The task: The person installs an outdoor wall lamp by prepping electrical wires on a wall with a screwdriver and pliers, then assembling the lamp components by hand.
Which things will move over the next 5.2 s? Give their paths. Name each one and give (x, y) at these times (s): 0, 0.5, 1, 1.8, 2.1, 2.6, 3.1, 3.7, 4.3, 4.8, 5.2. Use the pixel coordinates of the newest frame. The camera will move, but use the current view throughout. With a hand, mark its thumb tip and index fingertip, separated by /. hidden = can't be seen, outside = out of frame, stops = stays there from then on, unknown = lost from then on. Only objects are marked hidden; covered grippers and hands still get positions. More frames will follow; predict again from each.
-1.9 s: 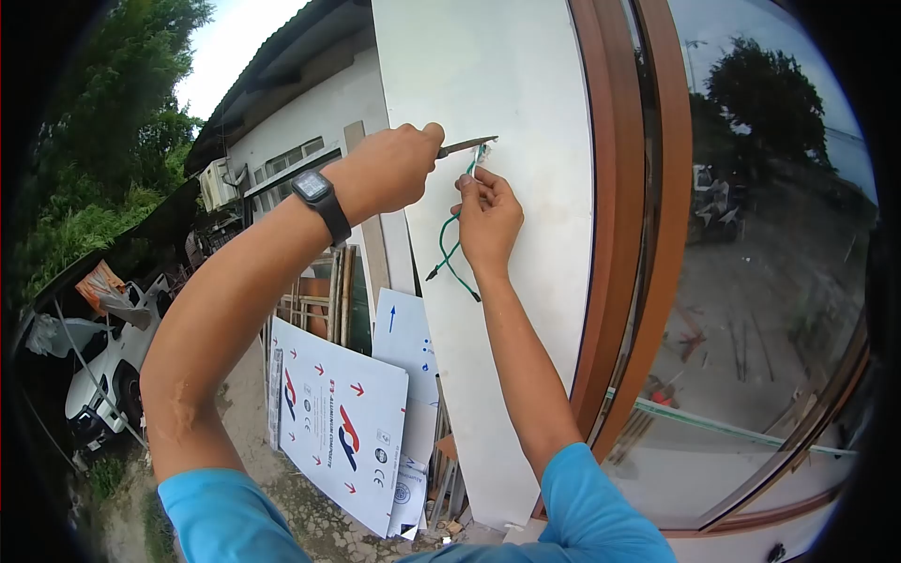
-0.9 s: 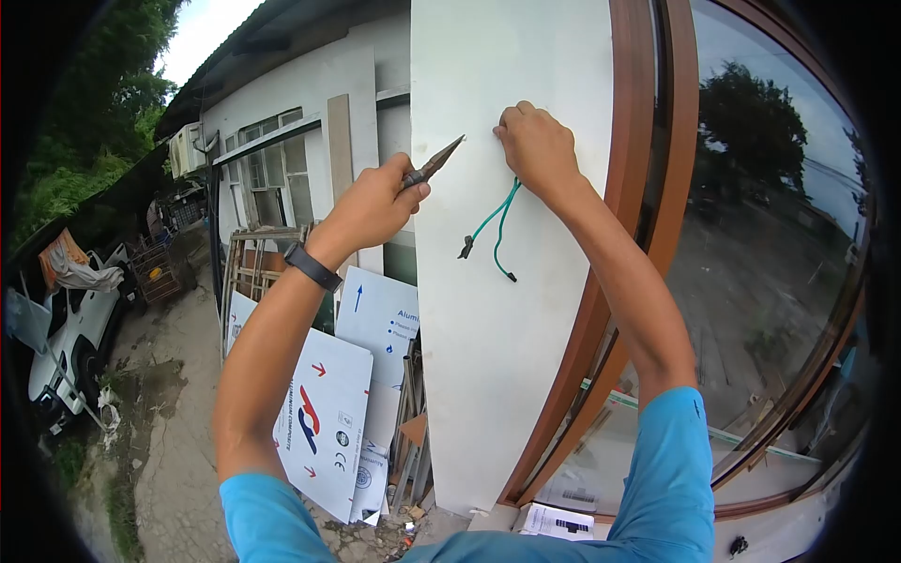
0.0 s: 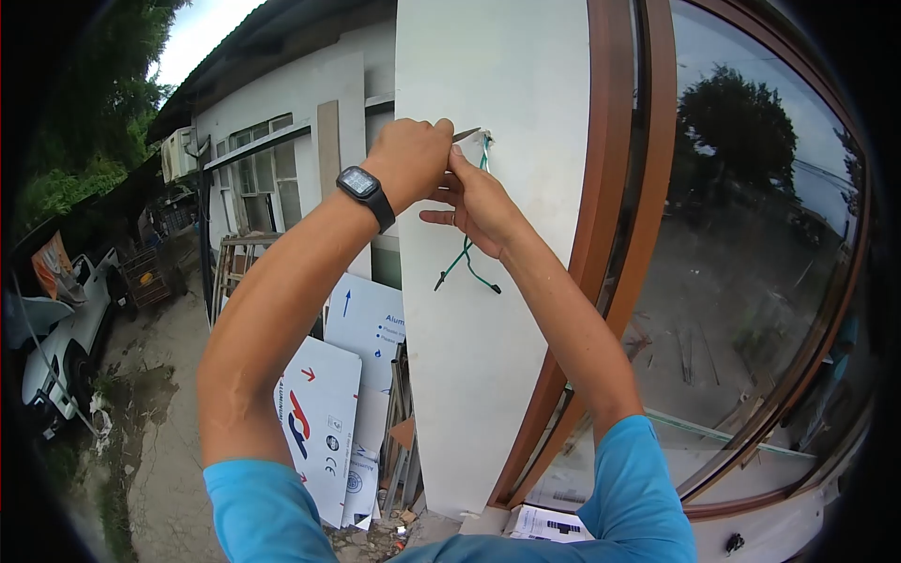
long-nose pliers: (460, 137) (484, 145) (494, 138) (492, 141) (460, 118) (472, 143) (472, 156) (471, 159) (471, 162) (468, 160) (499, 136)
green and white electrical wires: (466, 249) (466, 249) (466, 249) (466, 249) (466, 249) (434, 218) (446, 243) (421, 252) (436, 223) (441, 226) (439, 236)
left hand: (429, 168)/(431, 143) (456, 155)/(453, 146) (472, 148)/(469, 137) (469, 171)/(464, 149) (442, 142)/(426, 126) (460, 159)/(444, 165) (470, 177)/(452, 184) (477, 198)/(465, 199) (487, 167)/(478, 182) (483, 161)/(479, 170) (500, 157)/(492, 159)
right hand: (455, 146)/(423, 165) (480, 134)/(444, 123) (490, 128)/(461, 118) (484, 134)/(447, 134) (464, 147)/(424, 159) (491, 159)/(459, 158) (487, 157)/(468, 165) (486, 162)/(467, 161) (494, 139)/(470, 149) (487, 133)/(463, 145) (507, 128)/(479, 140)

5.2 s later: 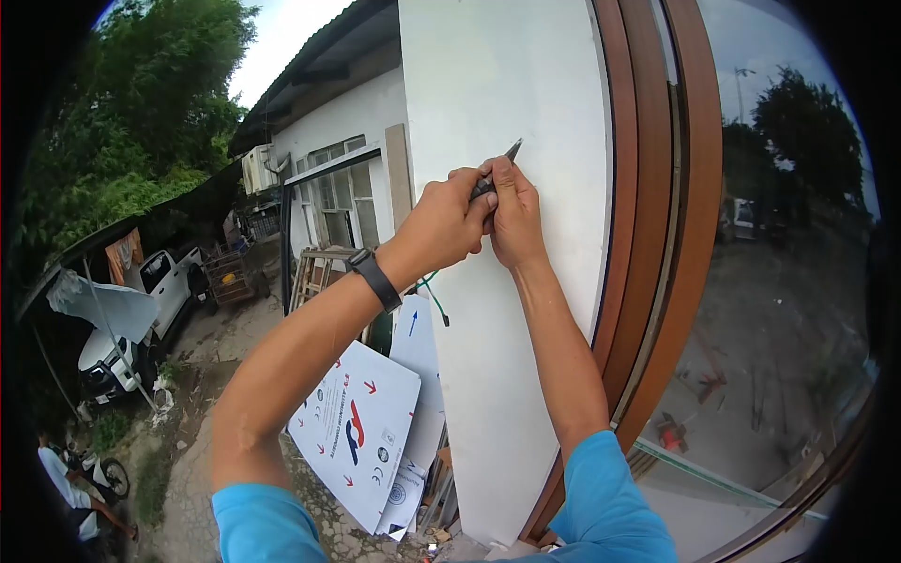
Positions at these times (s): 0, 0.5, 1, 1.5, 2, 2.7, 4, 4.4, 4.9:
long-nose pliers: (496, 170) (464, 195) (466, 173) (470, 168) (474, 166) (478, 172) (456, 532) (462, 556) outside
green and white electrical wires: (427, 286) (424, 279) (436, 264) (440, 265) (431, 254) (430, 247) (458, 256) (470, 307) hidden
left hand: (493, 196)/(491, 198) (456, 213)/(441, 225) (419, 182)/(436, 164) (424, 167)/(446, 140) (430, 157)/(450, 138) (441, 168)/(433, 157) (454, 542)/(451, 546) outside outside
right hand: (504, 160)/(478, 177) (474, 203)/(456, 206) (472, 214)/(469, 212) (461, 222)/(463, 217) (451, 213)/(452, 215) (444, 207)/(446, 210) (479, 229)/(468, 243) (525, 506)/(532, 499) outside

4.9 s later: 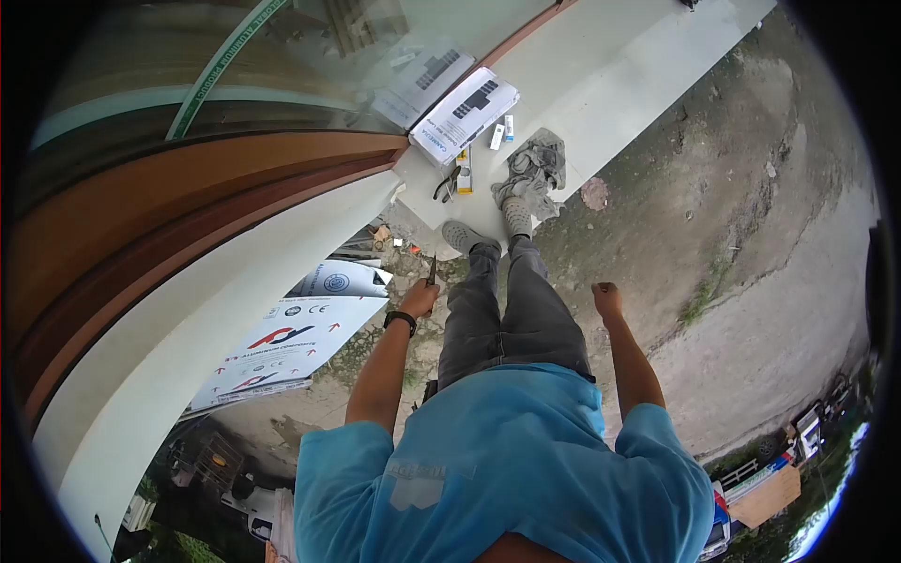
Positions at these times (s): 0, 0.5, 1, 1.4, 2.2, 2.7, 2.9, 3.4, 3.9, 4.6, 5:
long-nose pliers: (431, 276) (427, 193) hidden hidden hidden hidden hidden hidden (423, 188) stops
left hand: (439, 286)/(435, 292) (441, 191)/(429, 197) (429, 146)/(433, 151) (441, 153)/(433, 149) (474, 154)/(468, 137) (476, 159)/(471, 139) (478, 160)/(474, 142) (434, 156)/(433, 158) (459, 250)/(445, 241) (630, 110)/(612, 113) (641, 123)/(621, 128)
right hand: (592, 284)/(598, 285) (499, 167)/(501, 171) (476, 124)/(482, 135) (479, 123)/(489, 133) (500, 107)/(485, 113) (498, 111)/(486, 116) (495, 112)/(486, 117) (510, 119)/(504, 122) (628, 227)/(622, 231) (671, 184)/(665, 188) (714, 142)/(709, 145)

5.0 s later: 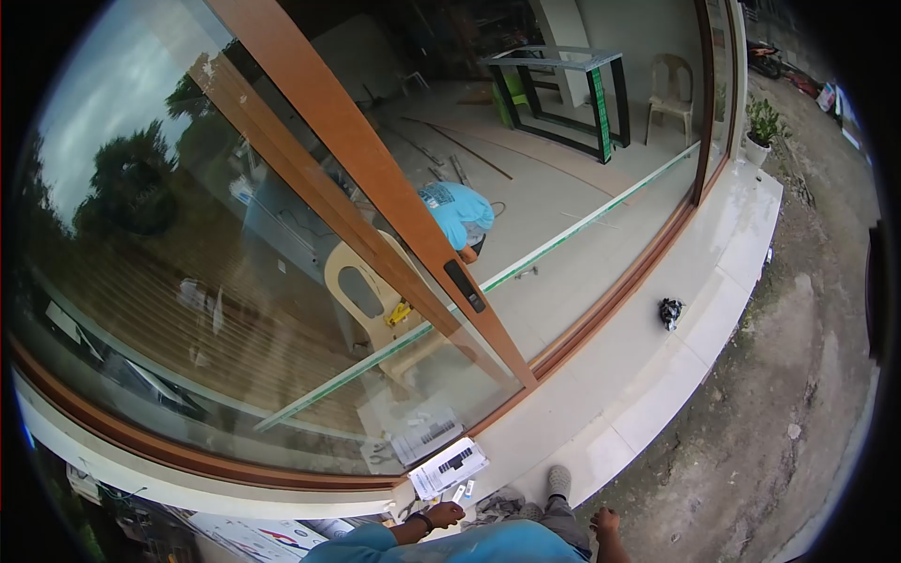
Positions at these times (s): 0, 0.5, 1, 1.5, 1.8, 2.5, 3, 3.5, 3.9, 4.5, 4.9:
left hand: (466, 515)/(462, 514) (465, 515)/(461, 514) (470, 506)/(466, 507) (460, 521)/(458, 520) (437, 542)/(436, 539) (403, 542)/(402, 540) (409, 495)/(421, 499) (418, 498)/(414, 491) (418, 492)/(415, 486) (433, 497)/(423, 481) (437, 495)/(425, 479)
right hand: (601, 507)/(599, 509) (586, 490)/(585, 492) (594, 489)/(593, 492) (585, 491)/(584, 494) (565, 499)/(565, 502) (418, 532)/(424, 532) (433, 498)/(439, 492) (423, 497)/(422, 489) (414, 488)/(420, 481) (430, 481)/(433, 476) (429, 481)/(432, 477)

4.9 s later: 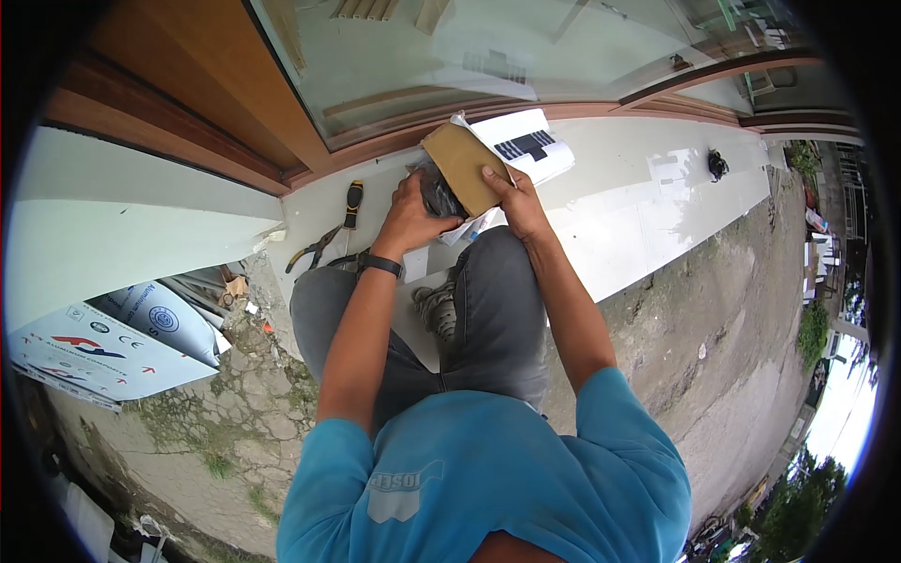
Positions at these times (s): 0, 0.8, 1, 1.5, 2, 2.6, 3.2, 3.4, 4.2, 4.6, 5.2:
white wall lamp box: (500, 158) (462, 168) (467, 164) (509, 159) (518, 162) (527, 168) stops
black cylindrical wall lamp: (438, 193) (417, 195) (412, 196) (396, 198) (336, 229) (531, 230) (534, 250) (536, 251) (562, 269) stops
clear plastic bag: (431, 180) (413, 183) (408, 184) (395, 186) (331, 219) (518, 223) (501, 257) (512, 251) (535, 259) stops
left hand: (456, 218)/(421, 171) (433, 215)/(427, 192) (441, 210)/(432, 190) (370, 221)/(336, 183) (241, 307)/(208, 261) (466, 352)/(432, 282) (451, 286)/(464, 259) (468, 252)/(468, 216) (397, 265)/(413, 238) (386, 267)/(403, 237) (397, 261)/(409, 240)
right hand: (484, 169)/(474, 162) (547, 165)/(529, 177) (544, 165)/(534, 179) (586, 169)/(570, 176) (591, 176)/(594, 199) (599, 197)/(555, 175) (610, 213)/(568, 186) (610, 219)/(568, 194) (626, 250)/(597, 223) stops

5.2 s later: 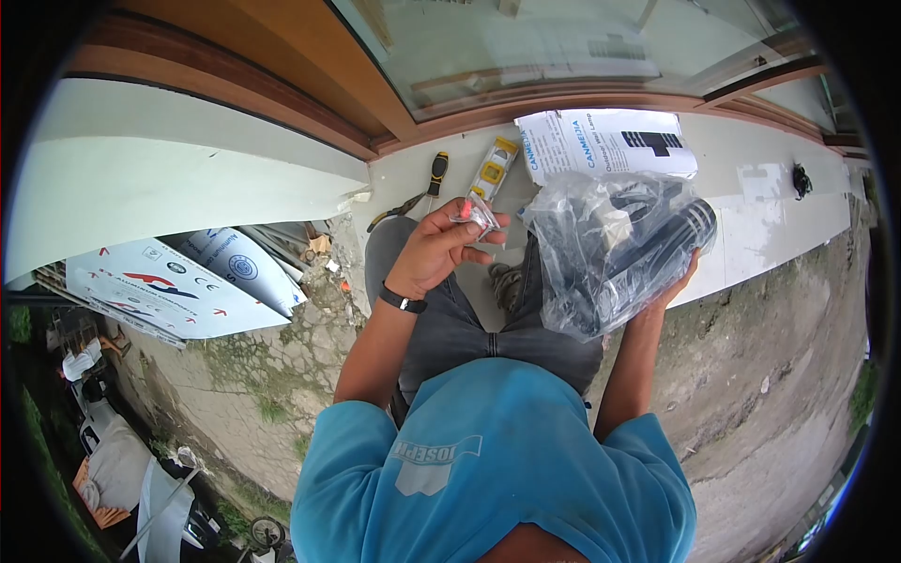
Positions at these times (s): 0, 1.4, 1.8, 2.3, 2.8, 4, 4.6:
black cylindrical wall lamp: (633, 259) (644, 268) (624, 261) (607, 259) (502, 253) (612, 264) (605, 268)
clear plastic bag: (612, 248) (624, 257) (596, 248) (605, 237) (683, 156) stops
small packet of screws: (480, 214) (520, 191) stops
left hand: (473, 224)/(487, 206) (487, 186)/(488, 177) (546, 283)/(554, 246) (510, 338)/(528, 262) (402, 342)/(423, 270) (573, 332)/(592, 203) (541, 333)/(555, 217)
right hand: (698, 250)/(675, 224) (706, 269)/(684, 238) (693, 245)/(665, 211) (721, 229)/(692, 193) (744, 191)/(729, 175) (666, 248)/(591, 201) (668, 260)/(596, 209)

